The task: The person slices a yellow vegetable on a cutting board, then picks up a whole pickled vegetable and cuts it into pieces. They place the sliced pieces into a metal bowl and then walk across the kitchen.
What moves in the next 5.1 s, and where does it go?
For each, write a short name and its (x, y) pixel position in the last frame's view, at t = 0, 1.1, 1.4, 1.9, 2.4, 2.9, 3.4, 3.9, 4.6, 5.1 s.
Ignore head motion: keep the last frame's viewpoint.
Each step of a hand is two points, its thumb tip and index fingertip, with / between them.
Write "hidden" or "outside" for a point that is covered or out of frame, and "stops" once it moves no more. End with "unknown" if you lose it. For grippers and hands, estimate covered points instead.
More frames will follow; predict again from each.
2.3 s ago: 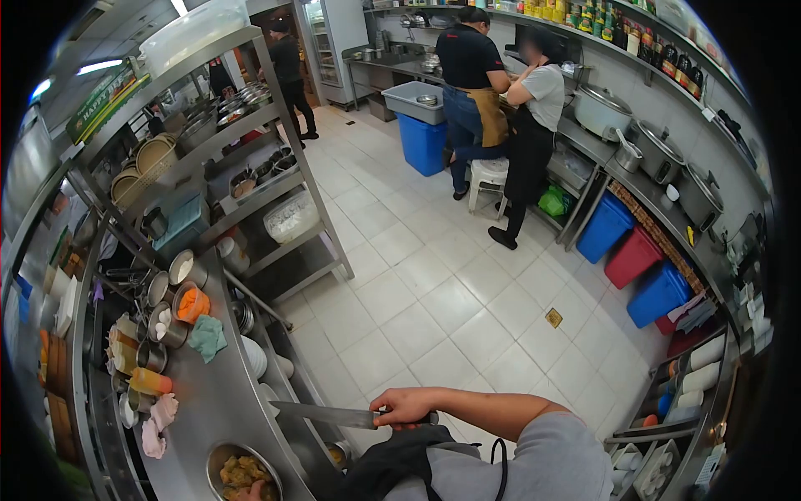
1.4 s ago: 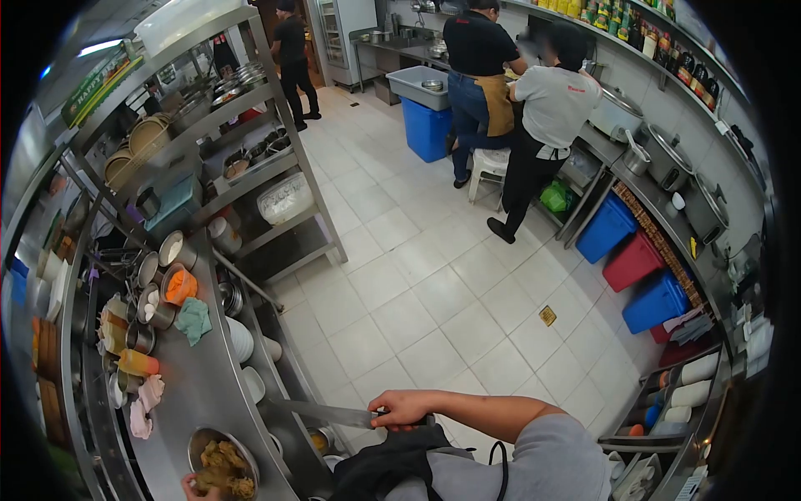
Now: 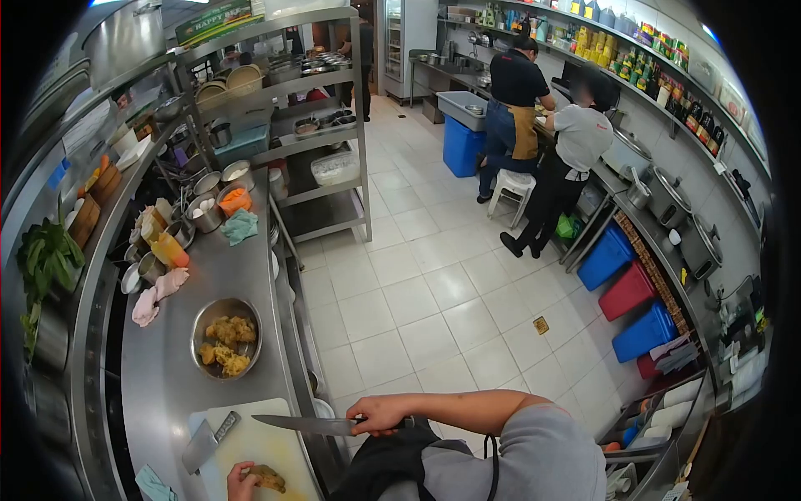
long knife with black handle: (325, 426) (307, 398) (311, 413) (302, 428) (320, 430) (323, 433) (343, 416) (332, 397) (293, 429) (304, 433)
left hand: (255, 476)/(256, 468) (270, 476)/(246, 464) (276, 479)/(257, 468) (257, 471)/(251, 472) (245, 474)/(247, 476) (212, 491)/(211, 490) (143, 421)/(140, 418) (196, 382)/(191, 381) (266, 485)/(224, 467) (272, 478)/(251, 468)
right hand: (353, 430)/(354, 429) (334, 401)/(330, 398) (337, 416)/(336, 410) (339, 436)/(339, 428) (347, 438)/(348, 431) (349, 436)/(353, 431) (371, 421)/(375, 420) (356, 399)/(359, 397) (322, 425)/(322, 421) (336, 438)/(334, 430)

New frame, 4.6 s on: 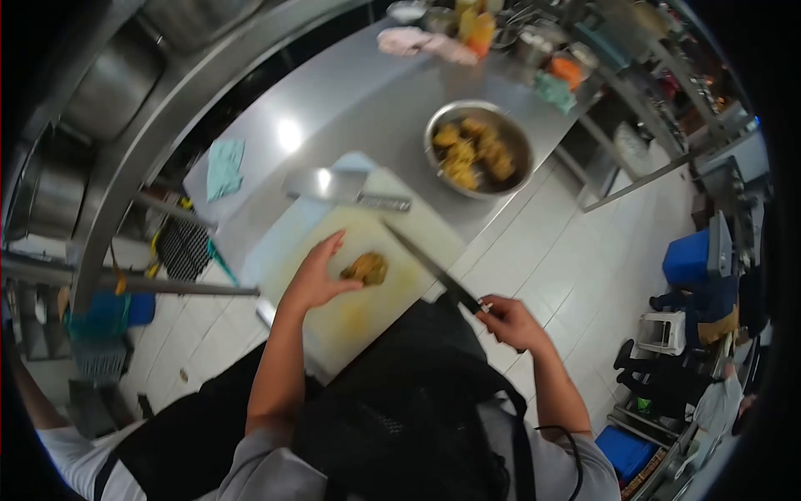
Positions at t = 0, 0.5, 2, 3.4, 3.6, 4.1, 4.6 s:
long knife with black handle: (448, 281) (444, 288) (477, 266) (600, 388) (611, 378) (624, 336) (605, 340)
left hand: (358, 286)/(341, 229) (370, 286)/(362, 256) (389, 315)/(373, 313) (510, 446)/(503, 445) (501, 441)/(496, 442) (522, 414)/(515, 416) (509, 428)/(503, 431)
right hand: (478, 311)/(476, 305) (463, 326)/(466, 318) (519, 289)/(511, 272) (613, 396)/(611, 384) (621, 386)/(618, 375) (634, 344)/(630, 334) (619, 347)/(613, 336)

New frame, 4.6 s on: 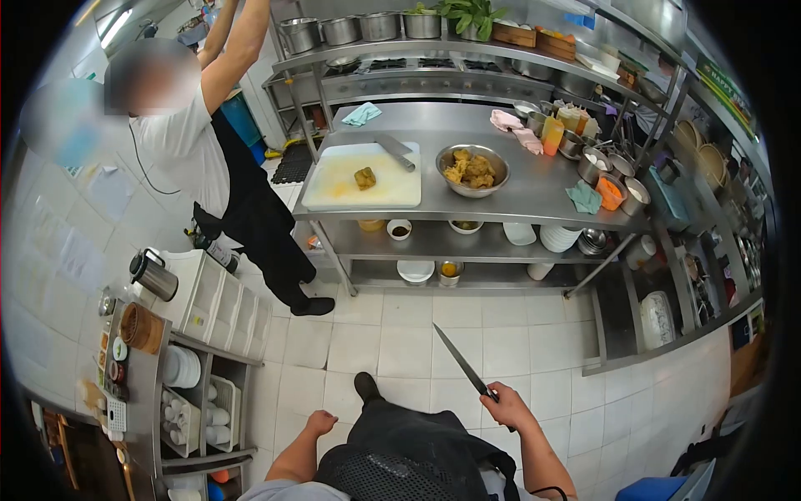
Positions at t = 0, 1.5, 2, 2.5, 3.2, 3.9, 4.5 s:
long knife with black handle: (473, 376) (410, 199) (406, 199) (385, 194) (384, 194) (390, 202) (399, 189)
yellow-green pickled vegetable chunk: (364, 178) (364, 178) (366, 178) (370, 189) stops
left hand: (340, 414)/(335, 415) (336, 207)/(335, 205) (367, 178)/(368, 167) (371, 189)/(370, 175) (371, 188)/(371, 174) (372, 189)/(371, 175) (370, 182)/(369, 173)
right hand: (481, 396)/(487, 389) (423, 220)/(425, 213) (417, 226)/(420, 218) (398, 221)/(401, 209) (399, 221)/(401, 217) (407, 231)/(409, 227) (406, 205)/(410, 209)

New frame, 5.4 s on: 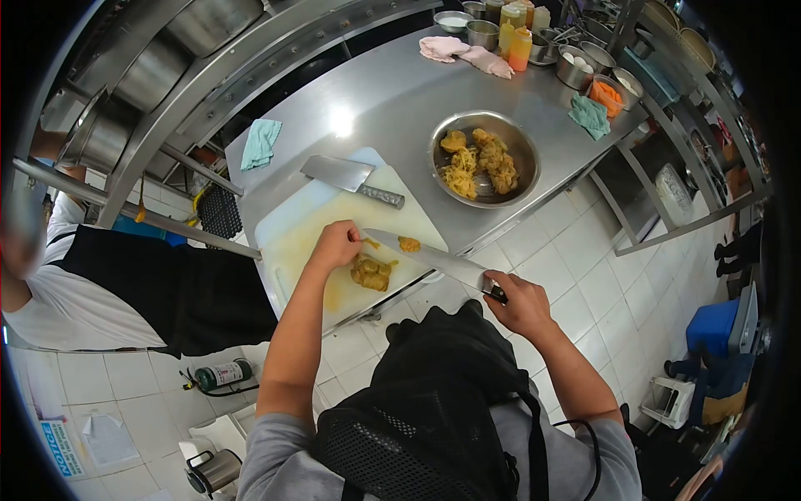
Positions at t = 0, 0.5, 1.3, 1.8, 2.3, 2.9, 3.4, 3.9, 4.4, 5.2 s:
long knife with black handle: (448, 263) (437, 277) (447, 265) (434, 266) (446, 273) (444, 273) (443, 272) (443, 272) (445, 270) (379, 277)
yellow-green pickled vegetable chunk: (372, 272) (372, 272) (372, 272) (372, 272) (365, 279) (335, 261) (331, 261) (340, 257) (360, 268) (360, 267)
small pickled vegetable trimmings: (370, 242) (382, 266) (244, 283) hidden hidden hidden hidden hidden hidden hidden
left hand: (358, 245)/(355, 237) (379, 264)/(380, 255) (240, 281)/(232, 277) (282, 275)/(259, 259) (358, 288)/(359, 270) (317, 258)/(323, 248) (319, 255)/(319, 243) (338, 261)/(334, 246) (350, 276)/(341, 261) (359, 272)/(349, 255)
right hand: (489, 296)/(488, 272) (480, 298)/(473, 274) (488, 300)/(487, 276) (475, 303)/(478, 281) (483, 315)/(487, 293) (483, 312)/(486, 289) (484, 310)/(486, 288) (483, 312)/(486, 289) (488, 307)/(485, 286) (422, 317)/(422, 298)

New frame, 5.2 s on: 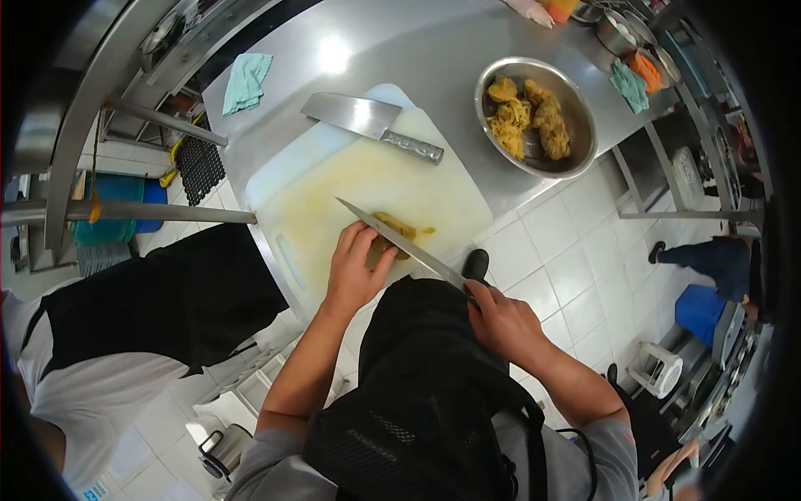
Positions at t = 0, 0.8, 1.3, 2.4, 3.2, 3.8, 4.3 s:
long knife with black handle: (419, 254) (462, 241) (454, 238) (458, 239) (461, 243) (441, 263) (426, 268)
yellow-green pickled vegetable chunk: (389, 237) (382, 251) (377, 260) (355, 240) (369, 245) (376, 248) (381, 245)
left hand: (392, 246)/(380, 226) (381, 271)/(372, 245) (383, 280)/(364, 238) (318, 232)/(351, 228) (358, 243)/(367, 252) (393, 259)/(370, 232) (385, 253)/(381, 232)
right hand: (471, 304)/(473, 282) (501, 291)/(503, 272) (499, 283)/(501, 264) (501, 289)/(503, 268) (502, 291)/(505, 271) (484, 307)/(481, 287) (475, 317)/(474, 297)

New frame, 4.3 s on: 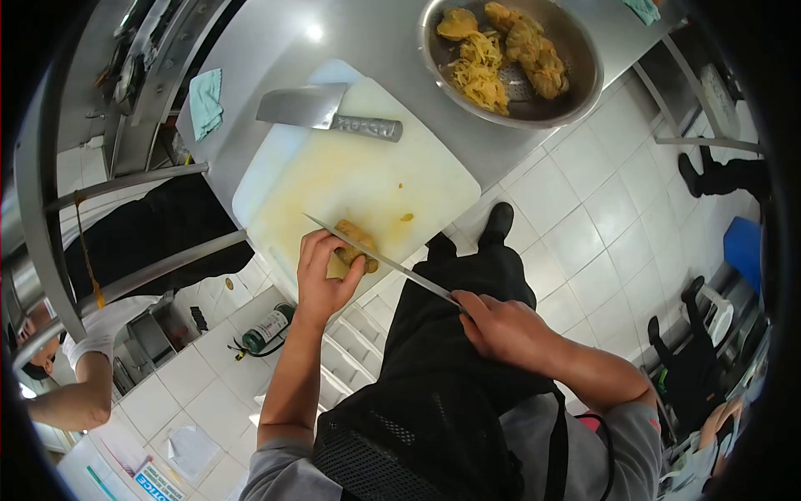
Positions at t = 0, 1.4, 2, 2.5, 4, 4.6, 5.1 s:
long knife with black handle: (400, 268) (384, 255) (399, 260) (428, 236) (450, 204) (457, 207) (460, 207)
yellow-green pickled vegetable chunk: (354, 245) (355, 248) (354, 251) (354, 258) (358, 245) (268, 329) (266, 350)
left hand: (359, 254)/(346, 237) (359, 253)/(345, 238) (359, 253)/(345, 238) (371, 254)/(355, 238) (376, 259)/(344, 218) (321, 343)/(234, 323) (306, 386)/(231, 325)
right hand: (463, 317)/(462, 293) (441, 311)/(437, 285) (456, 308)/(454, 296) (485, 293)/(491, 278) (496, 259)/(503, 238) (505, 260)/(510, 243) (510, 263)/(516, 247)

